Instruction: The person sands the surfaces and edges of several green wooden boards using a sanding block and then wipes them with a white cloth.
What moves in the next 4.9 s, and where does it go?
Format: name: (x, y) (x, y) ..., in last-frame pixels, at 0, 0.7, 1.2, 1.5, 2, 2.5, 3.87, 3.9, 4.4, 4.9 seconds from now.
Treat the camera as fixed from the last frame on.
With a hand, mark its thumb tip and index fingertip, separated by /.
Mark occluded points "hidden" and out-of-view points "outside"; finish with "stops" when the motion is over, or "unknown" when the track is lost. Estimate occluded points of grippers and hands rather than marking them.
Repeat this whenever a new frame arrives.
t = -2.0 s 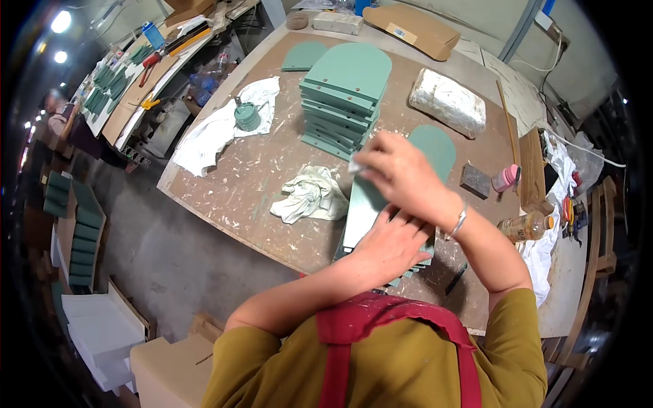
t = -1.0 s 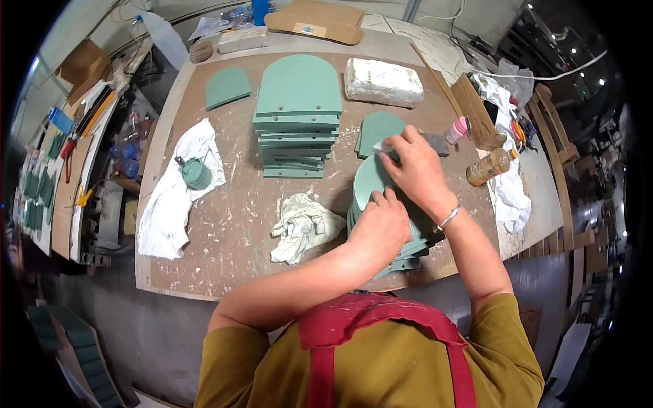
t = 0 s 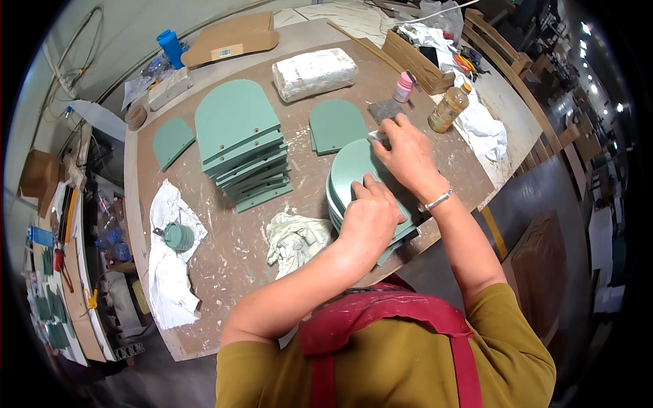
small green-stained sanding block: (379, 136) (442, 208) (447, 204) (378, 245) (439, 203) (452, 196) (375, 253) (378, 255) (421, 247) (376, 262)
left hand: (395, 218)/(372, 188) (391, 216)/(368, 196) (383, 215)/(363, 194) (382, 203)/(385, 167) (383, 203)/(384, 167) (384, 202)/(385, 168) (364, 205)/(370, 169) (358, 205)/(364, 169) (386, 202)/(394, 169) (388, 202)/(394, 170)
right hand: (378, 144)/(386, 135) (444, 214)/(454, 208) (447, 216)/(453, 199) (383, 260)/(384, 241) (439, 216)/(445, 200) (453, 209)/(459, 196) (384, 275)/(381, 244) (382, 272)/(379, 239) (421, 261)/(427, 234) (392, 272)/(384, 257)

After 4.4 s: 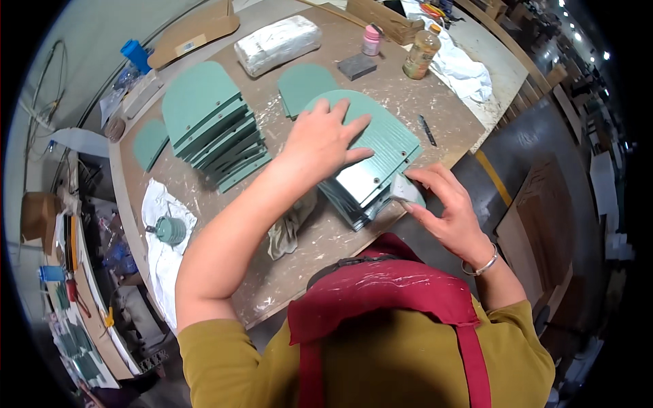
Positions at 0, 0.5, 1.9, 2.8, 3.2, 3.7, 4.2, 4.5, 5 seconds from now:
small green-stained sanding block: (406, 191) (358, 214) (428, 107) (372, 192) (368, 193) (341, 200) (341, 190) (353, 187) (446, 91)
crumpled stained white cloth: (290, 225) (290, 225) (289, 203) (303, 138) (327, 87) (398, 140) (280, 129) (282, 230) (295, 221)
left hand: (363, 151)/(365, 116) (365, 151)/(365, 117) (295, 222)/(287, 200) (292, 148)/(278, 139) (319, 84)/(305, 71) (386, 140)/(384, 128) (272, 115)/(262, 111) (275, 217)/(265, 210) (379, 190)/(357, 144)
right hand: (409, 207)/(410, 176) (378, 223)/(365, 207) (444, 104)/(426, 103) (382, 187)/(362, 189) (379, 192)/(359, 190) (348, 198)/(336, 195) (350, 197)/(336, 189) (364, 190)/(345, 183) (461, 90)/(446, 86)

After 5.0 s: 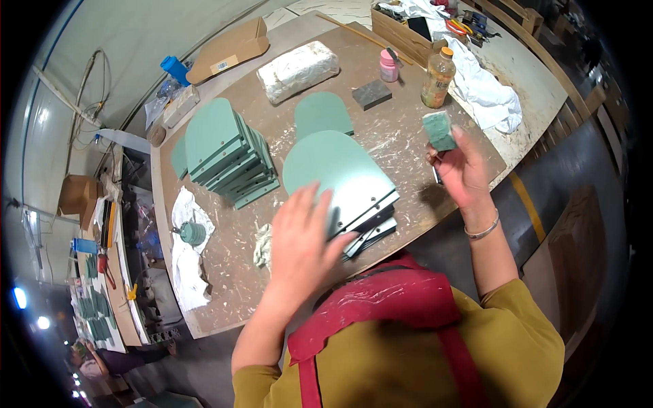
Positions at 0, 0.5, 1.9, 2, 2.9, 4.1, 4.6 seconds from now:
small green-stained sanding block: (440, 132) (445, 146) (315, 108) (345, 103) (399, 145) (390, 157) (360, 123)
crumpled stained white cloth: (263, 247) (263, 247) (278, 262) stops
green arched wooden board: (212, 133) (212, 133) (212, 133) (212, 133) (281, 172) (326, 185) (317, 162)
left hand: (347, 235)/(325, 192) (382, 223)/(360, 175) (275, 260)/(258, 254) (275, 246)/(249, 234) (280, 213)/(268, 182) (319, 244)/(298, 228) (238, 268)/(222, 253)
right hand: (456, 131)/(441, 125) (459, 142)/(445, 138) (326, 94)/(313, 106) (356, 89)/(345, 99) (410, 134)/(396, 138) (400, 146)/(382, 153) (373, 115)/(354, 115)

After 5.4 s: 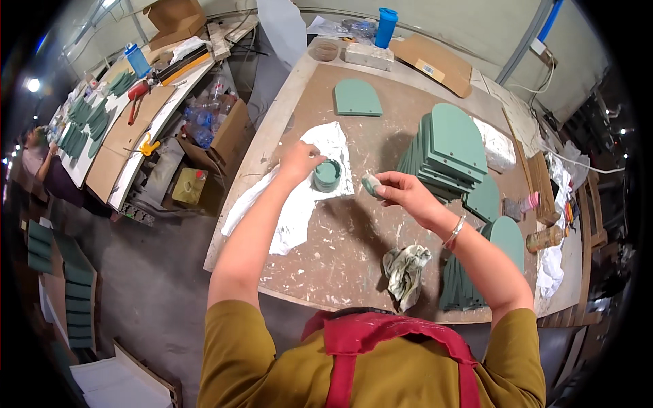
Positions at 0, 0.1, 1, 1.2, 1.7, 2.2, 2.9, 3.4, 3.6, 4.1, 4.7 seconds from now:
small green-stained sanding block: (371, 185) (368, 181) (334, 165) (342, 165) (348, 166) (349, 165) (341, 169) (372, 183) (450, 189) (508, 228) (483, 281)
left hand: (321, 156)/(315, 153) (323, 159)/(319, 158) (323, 143)/(321, 146) (321, 144)/(318, 146) (331, 153)/(327, 150) (329, 155)/(326, 153) (327, 150)/(322, 149) (322, 146)/(319, 141) (353, 172)/(353, 166) (499, 325)/(513, 305) (500, 317)/(519, 284)
right hand: (377, 188)/(370, 184) (370, 189)/(369, 177) (348, 167)/(338, 163) (350, 169)/(344, 160) (350, 156)/(345, 166) (349, 154)/(348, 165) (352, 179)/(349, 168) (378, 185)/(377, 180) (462, 184)/(442, 186) (512, 238)/(512, 221) (491, 284)/(484, 276)

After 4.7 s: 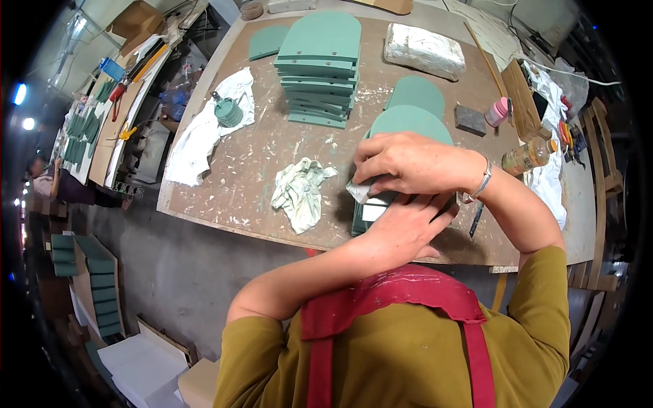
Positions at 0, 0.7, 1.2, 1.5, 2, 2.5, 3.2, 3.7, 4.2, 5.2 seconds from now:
small green-stained sanding block: (359, 190) (359, 169) (371, 122) (362, 135) (367, 123) (366, 125) (385, 106) (415, 99) (433, 106) (456, 136)
left hand: (435, 254)/(457, 206) (436, 238)/(450, 199) (433, 234)/(449, 193) (436, 233)/(446, 190) (435, 232)/(444, 190) (433, 222)/(441, 183) (417, 195)/(438, 177) (419, 199)/(425, 165) stops
right hand: (376, 194)/(361, 182) (375, 169)/(363, 158) (387, 125)/(375, 112) (379, 141)/(369, 129) (381, 132)/(371, 117) (384, 131)/(372, 118) (394, 117)/(390, 106) (419, 108)/(423, 99) (432, 115)/(442, 113) (452, 141)/(464, 142)

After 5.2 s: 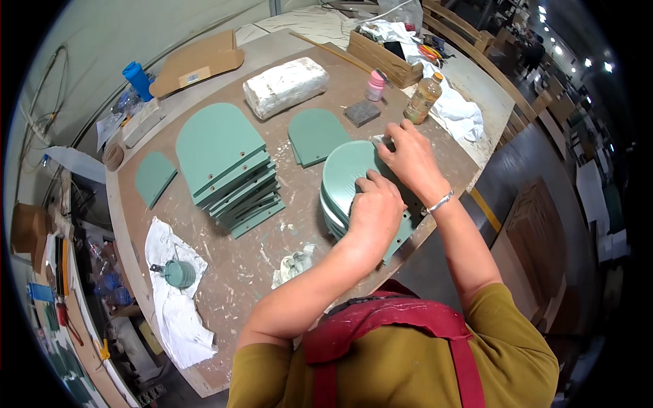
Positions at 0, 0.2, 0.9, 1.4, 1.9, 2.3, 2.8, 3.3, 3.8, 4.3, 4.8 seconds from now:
small green-stained sanding block: (381, 141) (400, 152) (448, 201) (384, 132) (365, 134) (369, 140) (392, 134) (393, 142) (369, 134) (420, 179) (383, 175)
crumpled stained white cloth: (294, 266) (294, 266) (294, 266) (294, 266) (294, 266) (294, 266) (294, 266) (294, 266) (294, 266) (310, 282) (322, 198)
left hand: (396, 206)/(376, 186) (397, 207)/(378, 189) (396, 211)/(377, 192) (392, 213)/(376, 184) (392, 215)/(375, 185) (393, 216)/(375, 186) (390, 216)/(375, 185) (390, 216)/(375, 185) (393, 214)/(376, 187) (315, 290)/(292, 265) (307, 196)/(294, 173)
right hand: (382, 147)/(390, 140) (401, 156)/(409, 152) (447, 211)/(456, 205) (392, 140)/(390, 127) (370, 139)/(374, 132) (376, 145)/(376, 134) (395, 142)/(395, 130) (396, 154)/(397, 141) (375, 140)/(372, 126) (436, 177)/(416, 165) (396, 173)/(380, 167)

